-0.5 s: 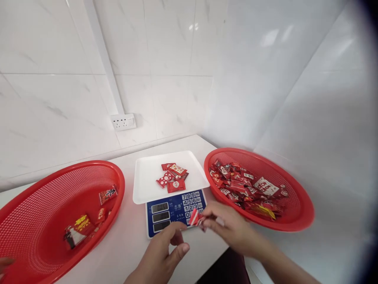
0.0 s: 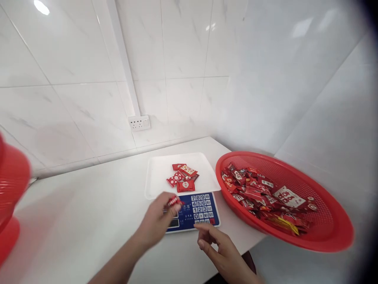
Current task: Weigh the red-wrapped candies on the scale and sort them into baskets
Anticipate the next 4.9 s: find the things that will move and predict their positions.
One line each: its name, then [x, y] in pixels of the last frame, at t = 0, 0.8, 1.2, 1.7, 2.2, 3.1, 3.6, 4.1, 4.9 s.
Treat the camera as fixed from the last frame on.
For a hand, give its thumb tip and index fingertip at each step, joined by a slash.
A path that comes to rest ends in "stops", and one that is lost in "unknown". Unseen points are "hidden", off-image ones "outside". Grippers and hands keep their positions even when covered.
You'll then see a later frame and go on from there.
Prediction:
red and white striped candy: [174, 202] [171, 171] [172, 174] hidden hidden hidden hidden hidden hidden
red plastic basket: hidden [43, 228] [43, 228] [57, 216] [89, 200] stops
bunch of red and white candy packets: [182, 173] [182, 173] [182, 173] [182, 173] [182, 173] [182, 173] [185, 169] [171, 160] [128, 163]
left hand: [179, 202]/[180, 201] [173, 169]/[171, 168] [166, 172]/[164, 168] [105, 210]/[103, 192] [132, 206]/[133, 187] [179, 183]/[180, 174] [186, 171]/[184, 164] [170, 155]/[168, 161] [127, 155]/[125, 165]
right hand: [198, 239]/[192, 229] [215, 254]/[208, 242] [213, 250]/[206, 239] [200, 250]/[194, 243] [197, 251]/[192, 246] [198, 255]/[192, 250] stops

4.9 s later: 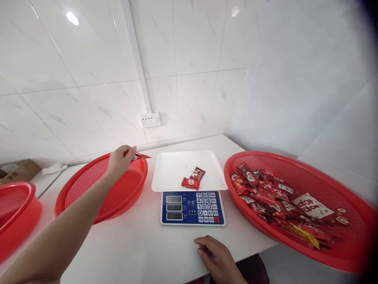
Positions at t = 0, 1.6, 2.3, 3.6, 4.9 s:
bunch of red and white candy packets: [137, 155] hidden [123, 192] stops
handful of red-wrapped candies: hidden hidden hidden [190, 166] [182, 177]
right hand: [199, 249]/[194, 245] [208, 245]/[200, 241] unknown

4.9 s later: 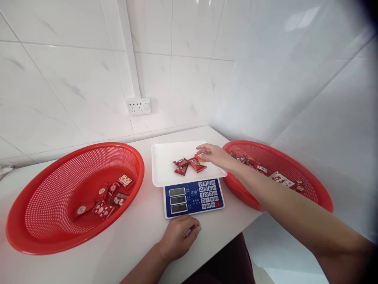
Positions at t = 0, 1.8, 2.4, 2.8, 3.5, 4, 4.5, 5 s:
left hand: [197, 227]/[201, 229] [199, 230]/[202, 231] [202, 234]/[206, 235] [201, 233]/[204, 233] stops
right hand: [200, 156]/[195, 150] [188, 163]/[181, 161] unknown

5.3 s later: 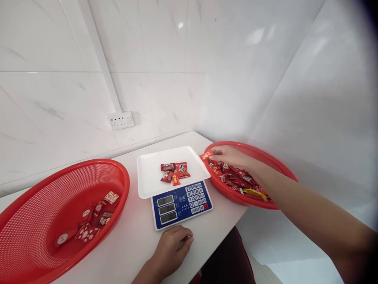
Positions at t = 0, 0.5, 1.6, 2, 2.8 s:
small orange-red candy: [206, 155] [178, 165] hidden hidden hidden
left hand: [190, 238]/[194, 240] [189, 240]/[194, 239] [194, 244]/[192, 244] [189, 237]/[188, 247] [190, 240]/[192, 241]
right hand: [209, 158]/[207, 160] [181, 168]/[177, 165] [192, 235]/[188, 230] [191, 227]/[190, 227] [192, 189]/[188, 188]

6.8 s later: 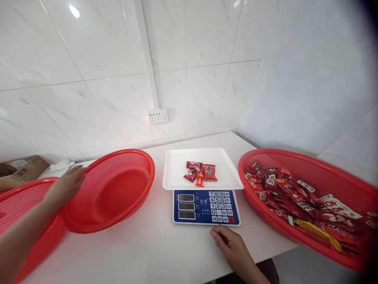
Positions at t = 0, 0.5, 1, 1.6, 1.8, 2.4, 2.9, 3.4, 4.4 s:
red plastic basket: [109, 190] [112, 184] [126, 171] [125, 175] [125, 175] stops
left hand: [86, 177]/[90, 170] [151, 193]/[155, 176] [153, 186]/[156, 171] [155, 190]/[158, 174] [155, 189]/[158, 172] [212, 185]/[209, 167] [186, 154]/[189, 152] [164, 161]/[160, 150] [196, 166]/[194, 160]

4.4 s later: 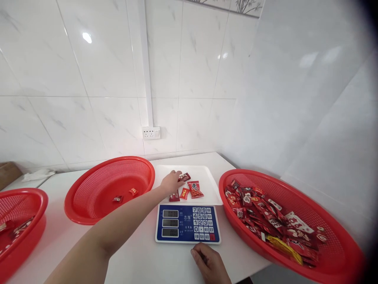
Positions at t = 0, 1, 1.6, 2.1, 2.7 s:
handful of red-wrapped candies: [177, 194] [130, 181] [118, 201] stops
dark red candy bar: [184, 177] [140, 165] [138, 184] stops
left hand: [183, 182]/[182, 176] [142, 166]/[140, 169] [184, 175]/[180, 158] [205, 198]/[203, 183] [198, 191]/[193, 186]

